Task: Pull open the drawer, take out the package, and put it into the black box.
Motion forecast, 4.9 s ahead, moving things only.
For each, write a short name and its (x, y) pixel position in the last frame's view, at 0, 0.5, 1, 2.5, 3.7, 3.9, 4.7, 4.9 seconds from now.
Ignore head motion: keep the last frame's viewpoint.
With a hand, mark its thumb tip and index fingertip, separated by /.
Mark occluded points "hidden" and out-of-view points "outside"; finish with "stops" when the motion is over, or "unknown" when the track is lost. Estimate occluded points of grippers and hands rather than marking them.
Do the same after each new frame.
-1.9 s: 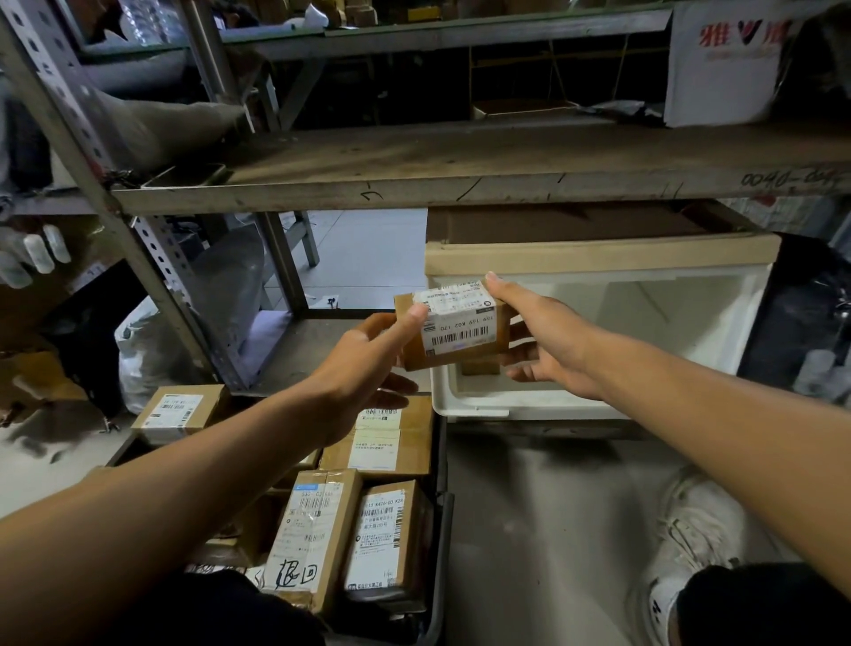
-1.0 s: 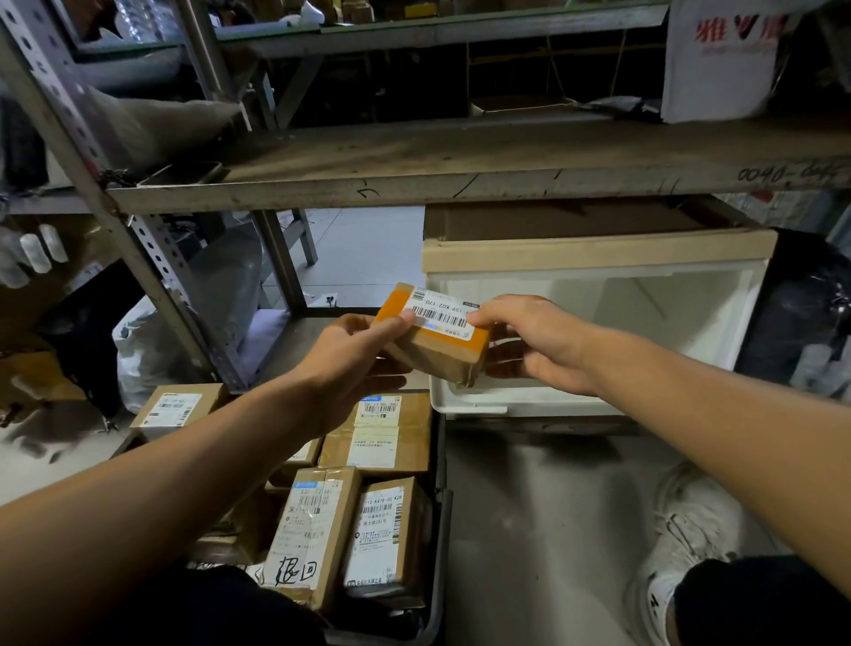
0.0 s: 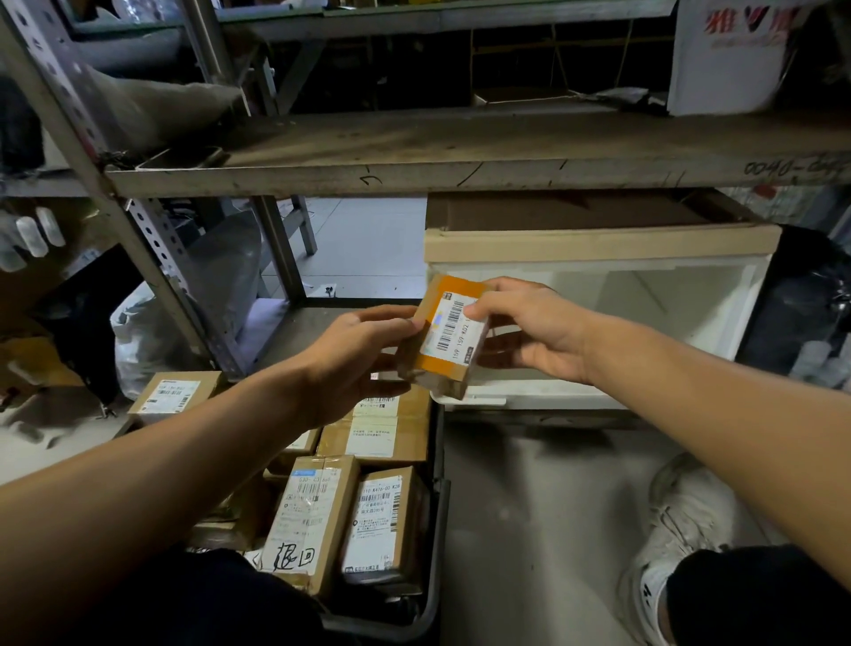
small orange-topped cardboard box: (447, 334) (426, 328) (361, 366) (154, 466) hidden hidden hidden hidden
brown cardboard package with white label: (472, 339) (472, 339) (472, 339) (472, 339) (472, 339) (472, 339) (498, 312) (519, 309)
left hand: (420, 326)/(434, 318) (373, 304)/(375, 319) (326, 361)/(325, 355) (97, 484)/(117, 463) (470, 429)/(487, 372) (483, 397)/(505, 360) (483, 337)/(473, 343) (497, 326)/(484, 326)
right hand: (464, 314)/(463, 306) (465, 310)/(463, 314) (397, 360)/(401, 356) (183, 461)/(191, 453) (527, 404)/(528, 352) (548, 374)/(556, 338) (499, 339)/(498, 340) (513, 338)/(510, 337)

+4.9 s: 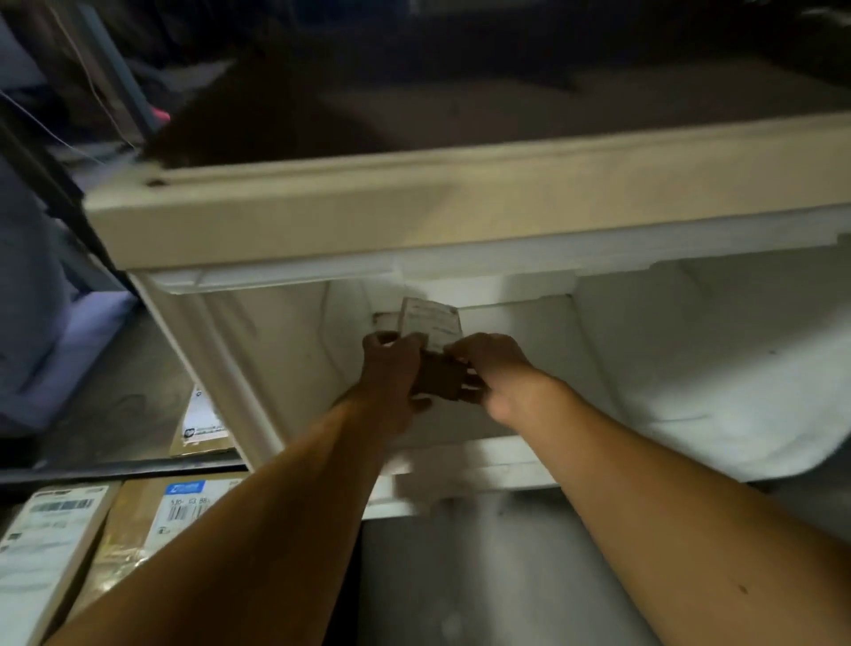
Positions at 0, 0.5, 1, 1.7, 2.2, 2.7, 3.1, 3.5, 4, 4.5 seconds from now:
brown cardboard package with white label: (433, 346) (390, 450) (41, 563) outside (16, 460) (67, 420) (92, 424) (123, 422) (165, 426) (182, 445)
left hand: (423, 336)/(405, 333) (343, 517)/(324, 432) unknown
right hand: (450, 355)/(444, 356) (433, 419)/(470, 358) (160, 560)/(192, 483) unknown

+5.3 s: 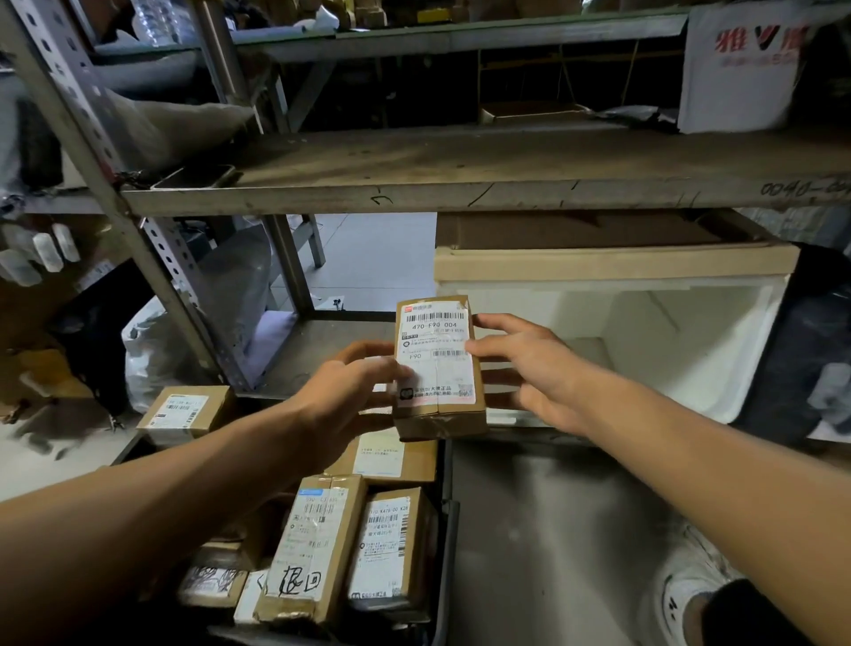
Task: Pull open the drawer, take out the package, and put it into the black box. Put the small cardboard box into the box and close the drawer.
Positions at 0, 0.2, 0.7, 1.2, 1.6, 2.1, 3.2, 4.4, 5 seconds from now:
brown cardboard package with white label: (437, 366) (410, 389) (397, 489) (394, 531) stops
small cardboard box with white label and torn patches: (372, 377) (372, 377) (372, 377) (372, 377) (372, 377) (368, 373) (340, 334) (390, 337) (383, 330)
left hand: (412, 374)/(411, 350) (385, 390)/(389, 374) (381, 484)/(373, 465) (364, 527)/(368, 512) (326, 423)/(320, 407) (341, 375)/(329, 360) (316, 346)/(308, 345) (393, 337)/(391, 331) (358, 332)/(380, 341)
right hand: (465, 345)/(462, 318) (431, 383)/(435, 347) (409, 484)/(424, 437) (393, 522)/(416, 472) (363, 414)/(377, 395) (358, 379)/(375, 361) (341, 327)/(350, 323) (399, 331)/(406, 338) (401, 328)/(395, 340)

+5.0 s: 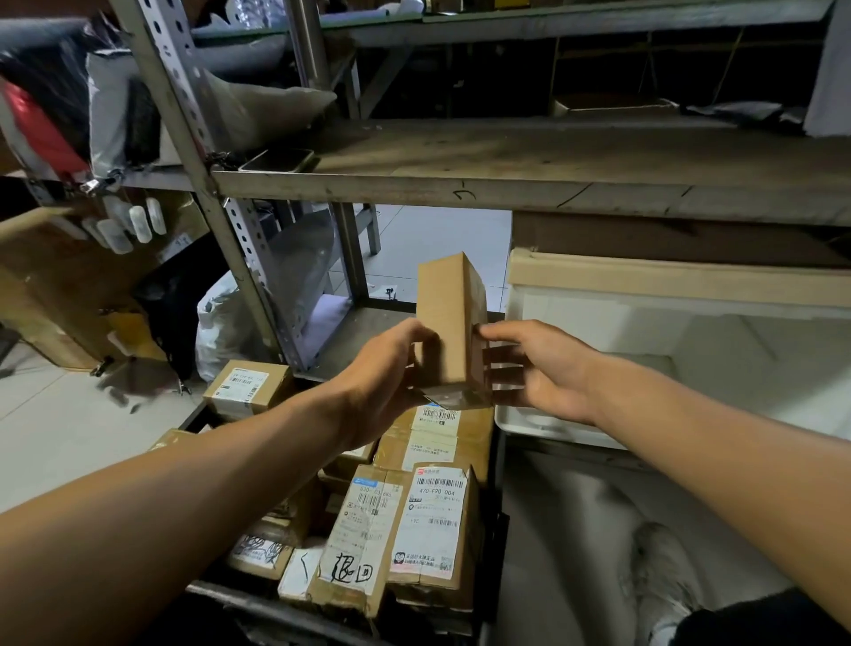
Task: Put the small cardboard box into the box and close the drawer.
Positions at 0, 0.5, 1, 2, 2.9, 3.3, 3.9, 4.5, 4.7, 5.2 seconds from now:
small cardboard box with white label and torn patches: (452, 330) (441, 325) (433, 332) (431, 348) (400, 359) (394, 397) (402, 400) stops
translucent plastic drawer door: (691, 305) (691, 305) (691, 305) (691, 305) (691, 305) (691, 305) (691, 305) (691, 305) (636, 313) (655, 337)
left hand: (432, 333)/(451, 343) (412, 311)/(427, 322) (396, 327)/(405, 325) (447, 347)/(420, 319) (380, 352)/(383, 346) (378, 388)/(377, 383) (406, 402)/(400, 357) (623, 353)/(633, 294) (604, 326)/(626, 298) (627, 375)/(634, 351)
right hand: (475, 332)/(467, 343) (489, 348)/(468, 329) (470, 334)/(461, 330) (432, 350)/(455, 334) (420, 362)/(424, 339) (409, 406)/(416, 388) (430, 395)/(432, 372) (706, 373)/(701, 320) (717, 344)/(711, 313) (782, 415)/(772, 392)

